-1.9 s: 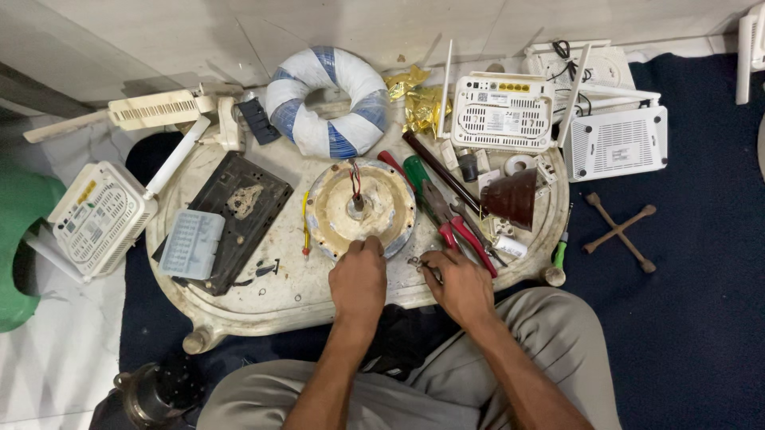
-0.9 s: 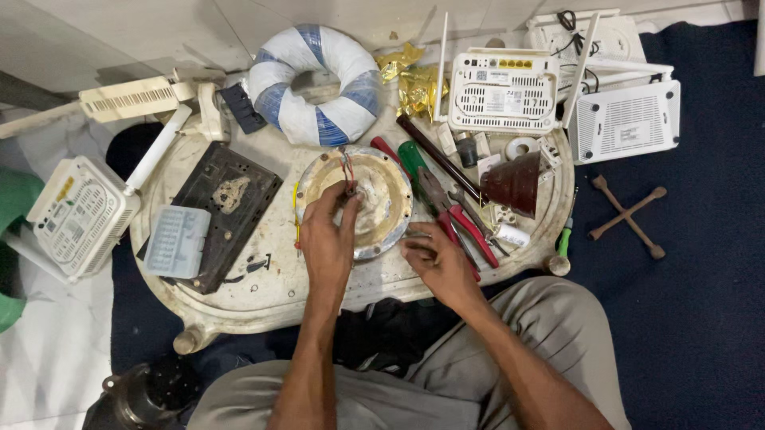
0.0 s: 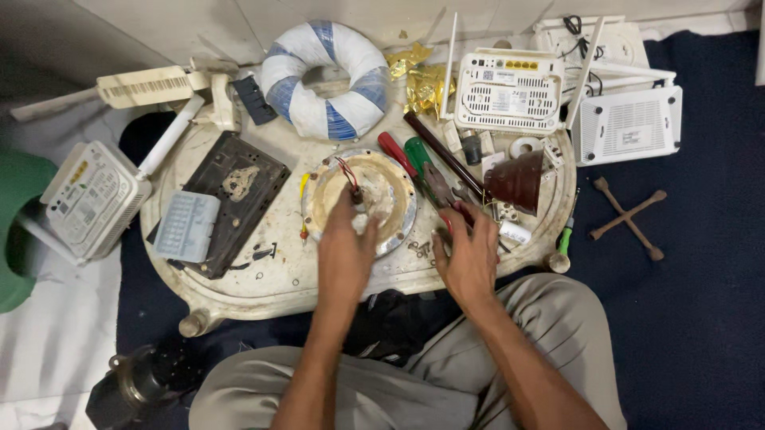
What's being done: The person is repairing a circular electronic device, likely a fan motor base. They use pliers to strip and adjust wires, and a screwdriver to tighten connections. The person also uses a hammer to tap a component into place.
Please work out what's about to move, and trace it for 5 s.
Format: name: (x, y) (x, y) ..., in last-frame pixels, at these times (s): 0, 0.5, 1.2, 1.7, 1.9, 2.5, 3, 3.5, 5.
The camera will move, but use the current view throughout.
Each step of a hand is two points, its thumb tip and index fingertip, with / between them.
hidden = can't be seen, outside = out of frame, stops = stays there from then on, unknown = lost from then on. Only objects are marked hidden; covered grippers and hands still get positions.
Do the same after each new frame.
red-handled pliers: (454, 208) (455, 207) (477, 222) (472, 219) (476, 220) (428, 275) (422, 280) (423, 281) (427, 276)
left hand: (376, 214)/(345, 186) (397, 261)/(391, 245) (409, 257)/(409, 243) (402, 241)/(398, 236) (369, 225)/(356, 212) (376, 262)/(346, 239) (377, 262)/(349, 240) (380, 261)/(348, 240) (379, 258)/(347, 232)
right hand: (436, 238)/(445, 211) (452, 225)/(466, 201) (454, 218)/(455, 213) (453, 220)/(465, 213) (454, 214)/(454, 213) (423, 290)/(407, 282) (419, 301)/(424, 290) (419, 301)/(417, 294) (422, 293)/(417, 295)

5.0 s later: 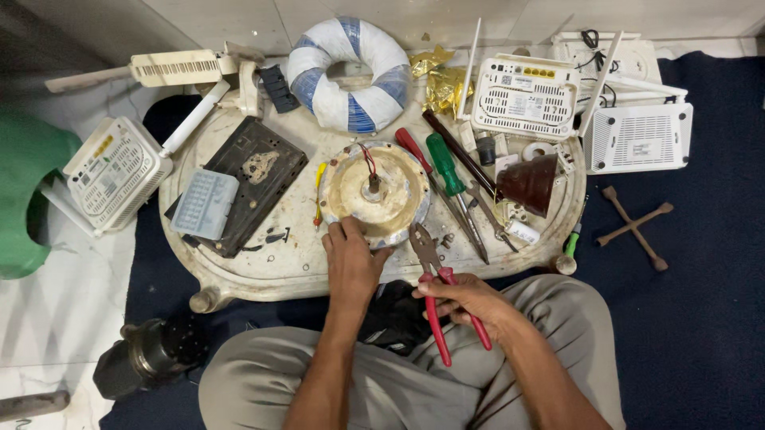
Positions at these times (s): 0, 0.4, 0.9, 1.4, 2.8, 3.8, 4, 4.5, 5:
left hand: (390, 251)/(360, 224) (392, 224)/(358, 181) (394, 224)/(358, 183) (394, 224)/(358, 183) (391, 222)/(356, 181) (391, 223)/(356, 180) (390, 221)/(355, 180) stops
right hand: (429, 286)/(424, 289) (420, 290)/(416, 296) (412, 286)/(409, 294) (409, 281)/(409, 302) (440, 297)/(416, 288) (418, 304)/(411, 298) (432, 300)/(431, 284) (433, 298)/(429, 301) (427, 297)/(431, 309)

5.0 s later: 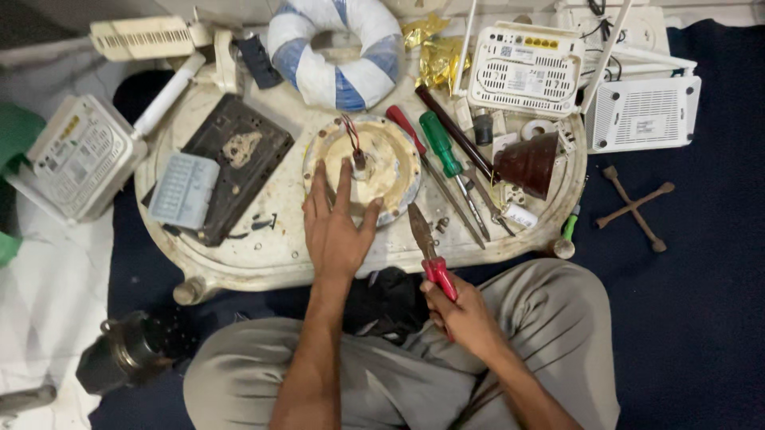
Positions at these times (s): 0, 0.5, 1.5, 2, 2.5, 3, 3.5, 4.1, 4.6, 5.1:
red-handled pliers: (432, 259) (429, 256) (440, 239) (470, 193) (463, 192) (461, 194) (459, 194) (458, 195) (459, 193) (450, 204)
left hand: (379, 205)/(345, 160) (377, 206)/(344, 161) (369, 193)/(351, 160) (367, 173)/(356, 157) (368, 177)/(359, 165) (371, 183)/(367, 159) (376, 188)/(361, 161) (362, 183)/(354, 161) (380, 192)/(352, 169) (410, 226)/(401, 189)
right hand: (423, 284)/(427, 297) (422, 284)/(420, 292) (436, 271)/(430, 262) (468, 222)/(475, 202) (461, 225)/(478, 202) (459, 227)/(473, 198) (455, 229)/(474, 197) (454, 231)/(473, 201) (456, 232)/(475, 200) (455, 245)/(468, 205)

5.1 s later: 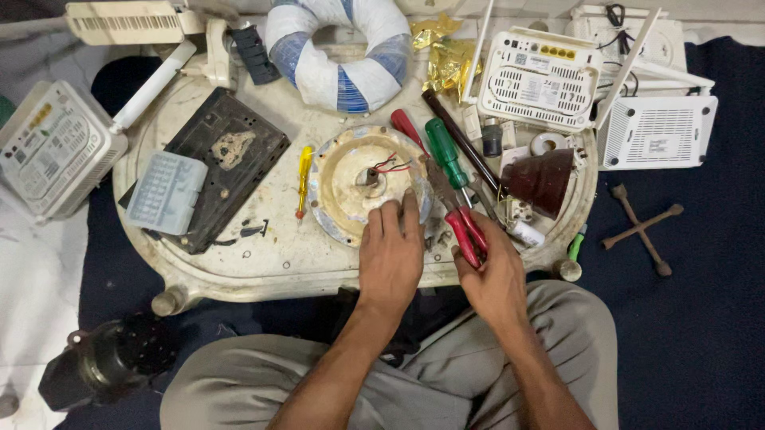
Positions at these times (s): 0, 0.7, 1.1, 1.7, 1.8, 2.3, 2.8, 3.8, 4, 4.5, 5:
red-handled pliers: (457, 211) (464, 208) (464, 210) (477, 202) (469, 209) (443, 265) (435, 272) (416, 274) (417, 273) (418, 278) (418, 282)
left hand: (415, 233)/(406, 193) (419, 231)/(418, 221) (418, 231)/(419, 223) (426, 228)/(422, 217) (424, 231)/(422, 220) (406, 244)/(400, 219) (405, 247)/(400, 221) (399, 250)/(394, 224) (399, 250)/(396, 224) (391, 249)/(390, 224) (392, 252)/(390, 225)
right hand: (461, 254)/(476, 213) (462, 249)/(480, 211) (461, 249)/(478, 210) (467, 240)/(495, 205) (463, 247)/(485, 221) (450, 306)/(448, 292) (436, 313)/(439, 298) (408, 303)/(384, 306) (413, 298)/(386, 311) (410, 301)/(385, 310) (410, 306)/(397, 311)

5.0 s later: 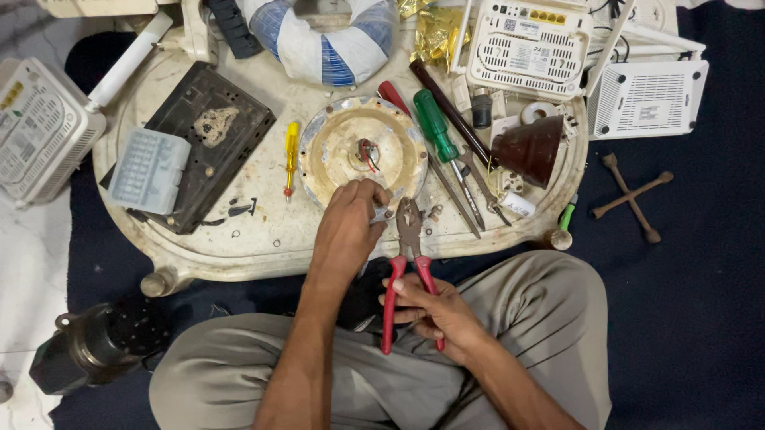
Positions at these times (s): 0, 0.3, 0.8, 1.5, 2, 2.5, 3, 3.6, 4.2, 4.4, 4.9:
red-handled pliers: (410, 258) (414, 254) (411, 254) (420, 255) (421, 258) (408, 268) (393, 264) (382, 260) (391, 261) (395, 263) (406, 263)
left hand: (383, 228)/(380, 199) (385, 229)/(382, 200) (385, 228)/(382, 200) (383, 226)/(382, 202) (378, 229)/(378, 205) (356, 231)/(362, 207) (367, 230)/(367, 206) (365, 230)/(367, 205) (363, 226)/(367, 204) (362, 227)/(365, 204) (355, 226)/(363, 203)
right hand: (402, 282)/(389, 287) (404, 278)/(391, 283) (405, 260)/(378, 281) (413, 257)/(403, 289) (415, 260)/(404, 293) (403, 274)/(395, 306) (387, 265)/(358, 289) (363, 269)/(353, 278) (366, 282)/(363, 286) (370, 286)/(367, 288) (391, 291)/(388, 294)

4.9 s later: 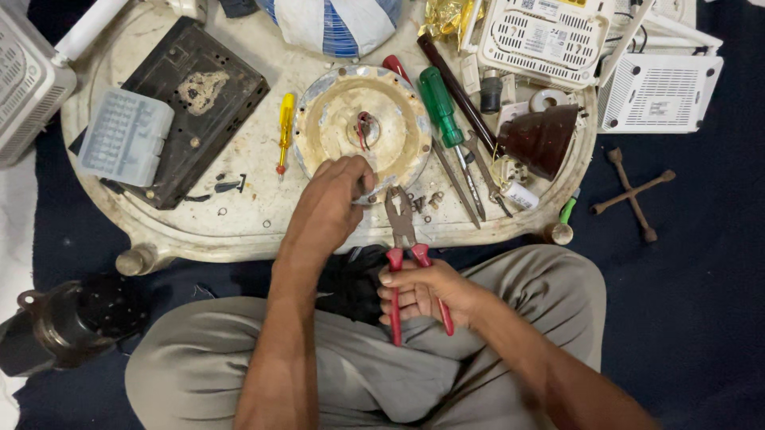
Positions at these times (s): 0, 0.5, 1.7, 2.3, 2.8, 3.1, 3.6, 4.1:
red-handled pliers: (406, 248) (388, 244) (392, 231) (388, 232) (389, 231) (387, 227) (397, 229) (398, 237)
left hand: (355, 208)/(365, 185) (363, 210)/(365, 185) (366, 211)/(367, 190) (402, 222)/(358, 219) (395, 291)/(346, 228) (392, 287)/(361, 253) (398, 271)/(408, 271) (414, 282)/(413, 287)
right hand: (390, 278)/(386, 280) (367, 253)/(347, 257) (376, 237)/(365, 247) (393, 231)/(372, 237) (376, 222)/(361, 242) (374, 216)/(355, 239) (381, 220)/(347, 245) (384, 229)/(378, 264)

